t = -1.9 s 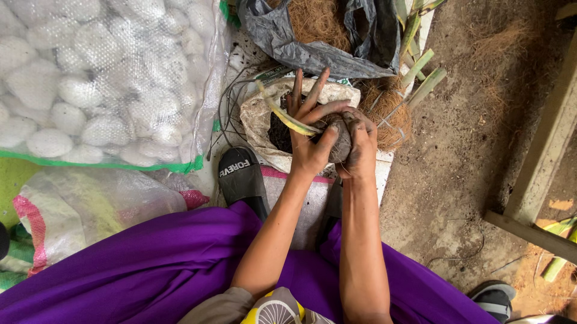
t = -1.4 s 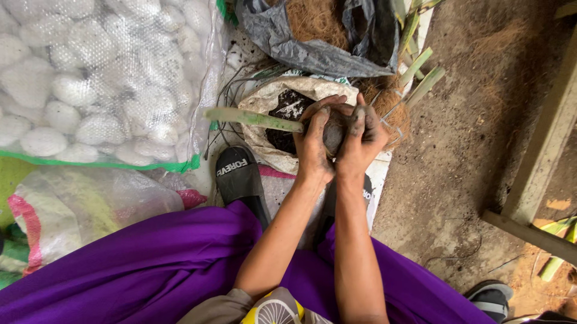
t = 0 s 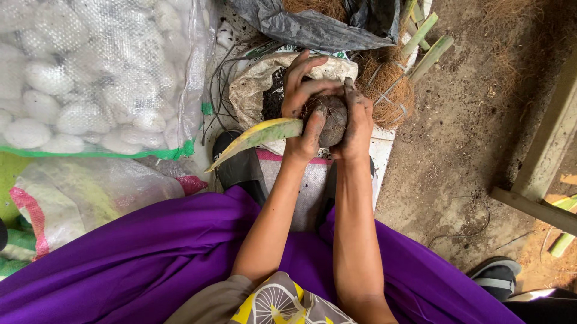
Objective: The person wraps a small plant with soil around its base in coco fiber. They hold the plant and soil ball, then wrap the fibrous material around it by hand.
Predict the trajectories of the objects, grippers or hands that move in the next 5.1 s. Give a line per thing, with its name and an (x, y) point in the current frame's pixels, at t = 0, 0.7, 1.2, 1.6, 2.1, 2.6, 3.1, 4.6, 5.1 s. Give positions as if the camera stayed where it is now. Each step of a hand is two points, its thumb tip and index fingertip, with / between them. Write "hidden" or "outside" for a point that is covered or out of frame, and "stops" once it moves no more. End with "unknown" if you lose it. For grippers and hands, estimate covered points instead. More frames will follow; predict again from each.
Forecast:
snake plant cutting with soil ball: (326, 121) (329, 108) (333, 115) (334, 112) (325, 96) (324, 96) (314, 97) (329, 112) (335, 105)
left hand: (320, 113)/(335, 85) (333, 99)/(329, 84) (335, 98)/(340, 93) (341, 101)/(342, 91) (347, 109)/(325, 68) (320, 90)/(311, 67) (307, 78)/(317, 69) (333, 95)/(342, 87) (342, 102)/(338, 56)
right hand: (357, 89)/(345, 87) (373, 87)/(350, 81) (377, 83)/(343, 67) (377, 93)/(353, 67) (361, 79)/(341, 85) (357, 80)/(334, 83) (329, 91)/(327, 82) (357, 81)/(334, 74) (371, 72)/(331, 79)

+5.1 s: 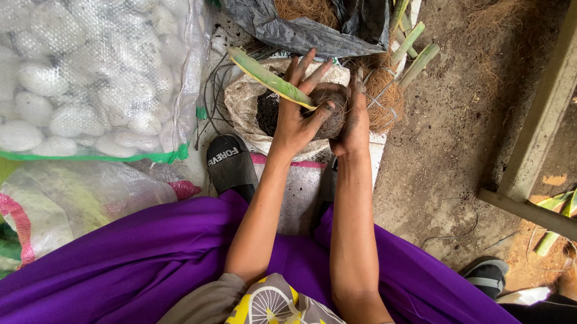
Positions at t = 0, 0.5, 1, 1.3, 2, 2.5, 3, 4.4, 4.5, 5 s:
snake plant cutting with soil ball: (328, 110) (338, 108) (327, 106) (320, 98) (272, 93) (272, 98) (274, 98) (265, 94) (260, 92) (242, 89)
left hand: (335, 106)/(330, 62) (334, 95)/(315, 66) (321, 89)/(324, 71) (321, 108)/(313, 62) (278, 103)/(266, 65) (275, 106)/(267, 69) (278, 105)/(267, 68) (262, 98)/(251, 65) (259, 97)/(244, 62) (240, 96)/(219, 64)
right hand: (362, 78)/(324, 85) (363, 78)/(347, 89) (357, 94)/(334, 83) (370, 80)/(339, 55) (311, 110)/(322, 103) (285, 139)/(306, 117) (283, 127)/(309, 107) (305, 106)/(312, 91) (306, 103)/(323, 81) (286, 137)/(304, 106)

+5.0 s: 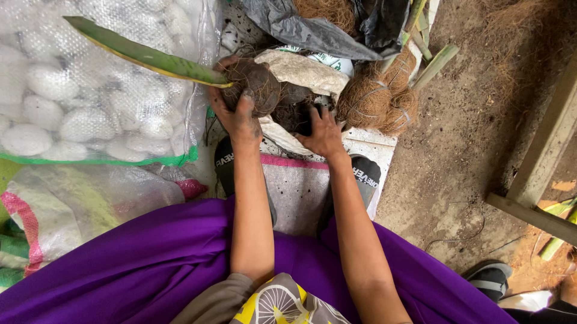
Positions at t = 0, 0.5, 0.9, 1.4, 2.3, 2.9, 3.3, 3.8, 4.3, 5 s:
snake plant cutting with soil ball: (252, 87) (264, 97) (285, 103) (283, 111) (282, 115) (282, 127) (285, 128) (288, 154) (286, 127) (292, 124)
left hand: (250, 95)/(228, 60) (266, 109)/(257, 68) (283, 111)/(280, 77) (281, 111)/(279, 82) (289, 111)/(283, 90) (287, 119)/(289, 101) (290, 119)/(291, 104) (286, 150)/(304, 134) (288, 112)/(278, 94) (295, 109)/(275, 93)
right hand: (293, 135)/(311, 103) (290, 133)/(297, 107) (304, 125)/(313, 102) (314, 107)/(314, 97) (335, 94)/(322, 96) (331, 100)/(330, 91) (331, 104)/(330, 96) (345, 94)/(327, 104) (331, 96)/(322, 88) (354, 97)/(336, 102)

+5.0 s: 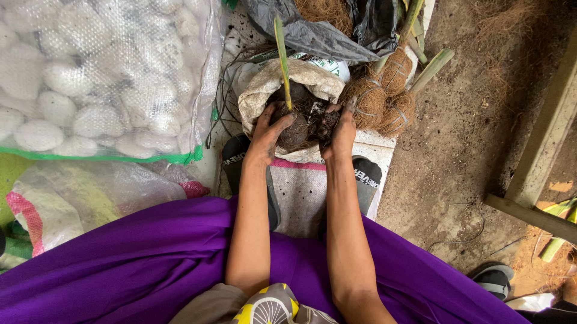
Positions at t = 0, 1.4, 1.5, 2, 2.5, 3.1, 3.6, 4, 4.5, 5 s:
snake plant cutting with soil ball: (292, 128) (306, 121) (305, 121) (310, 121) (311, 121) (315, 121) (313, 129) (310, 119) (320, 115) (323, 118)
handful of dark soil: (324, 121) (316, 113) (315, 113) hidden hidden hidden hidden hidden hidden hidden
left hand: (296, 112)/(276, 98) (306, 113)/(303, 92) (303, 112)/(301, 91) (313, 123)/(312, 95) (305, 113)/(298, 90) (307, 113)/(313, 93) (318, 119)/(321, 103) (303, 104)/(308, 92) (325, 110)/(321, 95) (326, 114)/(327, 103)
right hand: (353, 101)/(336, 106) (317, 114)/(313, 99) (316, 113)/(311, 100) (329, 109)/(322, 97) (316, 115)/(318, 98) (346, 107)/(333, 97) (332, 113)/(325, 92) (340, 102)/(337, 78) (365, 98)/(335, 85) (370, 95)/(330, 88)

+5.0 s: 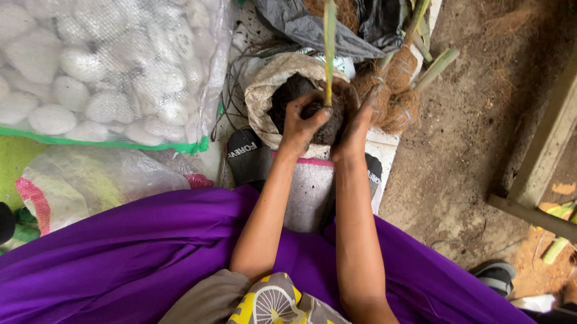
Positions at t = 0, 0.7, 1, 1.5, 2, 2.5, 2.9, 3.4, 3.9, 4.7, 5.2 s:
snake plant cutting with soil ball: (327, 115) (326, 125) (326, 125) (329, 113) (318, 115) (319, 118) (320, 120) (322, 123) (323, 116) (326, 131) (324, 122)
left hand: (331, 111)/(331, 100) (332, 120)/(334, 98) (323, 106)/(305, 71) (326, 99)/(327, 82) (315, 98)/(318, 82) (317, 103)/(324, 84) (317, 108)/(326, 85) (321, 103)/(327, 87) (308, 101)/(315, 93) (324, 111)/(335, 108) (306, 86)/(296, 81)
right hand: (375, 92)/(335, 86) (359, 87)/(329, 77) (350, 96)/(321, 95) (372, 98)/(341, 86) (331, 110)/(336, 93) (341, 103)/(333, 90) (356, 103)/(336, 89) (348, 99)/(352, 75) (357, 103)/(341, 90) (368, 92)/(338, 69) (344, 102)/(325, 100)

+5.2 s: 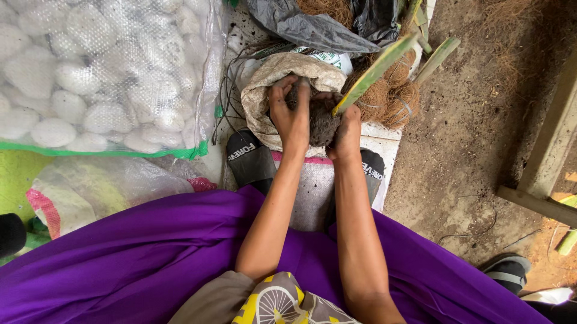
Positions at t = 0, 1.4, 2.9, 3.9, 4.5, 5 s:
snake plant cutting with soil ball: (325, 120) (335, 122) (324, 117) (330, 124) (327, 121) (317, 110)
left hand: (304, 84)/(295, 80) (334, 100)/(335, 90) (305, 97)/(313, 95) (323, 104)/(334, 104) (303, 97)/(312, 59) (307, 94)/(308, 87)
right hand: (344, 99)/(324, 98) (370, 99)/(345, 96) (367, 85)/(335, 75) (363, 82)/(338, 76) (352, 90)/(330, 91) (355, 82)/(334, 70)

